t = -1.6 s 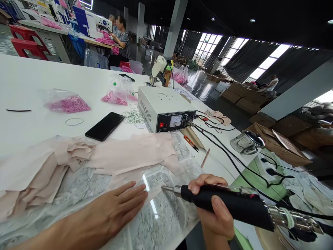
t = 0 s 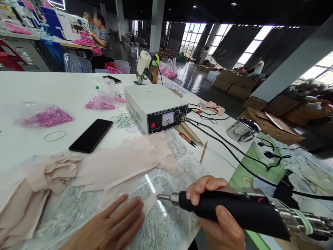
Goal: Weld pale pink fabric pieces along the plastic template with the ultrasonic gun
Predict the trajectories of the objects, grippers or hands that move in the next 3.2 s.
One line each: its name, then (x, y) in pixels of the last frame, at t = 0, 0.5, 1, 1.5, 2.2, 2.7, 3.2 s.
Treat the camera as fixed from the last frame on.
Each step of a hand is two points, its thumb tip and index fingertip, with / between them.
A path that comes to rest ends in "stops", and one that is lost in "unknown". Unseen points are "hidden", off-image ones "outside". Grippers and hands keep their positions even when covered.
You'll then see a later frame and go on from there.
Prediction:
black and silver ultrasonic welding gun: (243, 212) (226, 215) (236, 217) (239, 210) (241, 208) (235, 208) (222, 210)
left hand: (119, 229)/(148, 220) (131, 241)/(149, 220) (132, 240)/(150, 221) (114, 226)/(147, 217) (118, 217)/(147, 213) (130, 228)/(148, 214) (131, 229)/(149, 214)
right hand: (223, 207)/(210, 193) (207, 212)/(196, 197) (214, 210)/(204, 194) (212, 203)/(204, 190) (215, 201)/(205, 188) (214, 200)/(204, 188) (203, 206)/(193, 193)

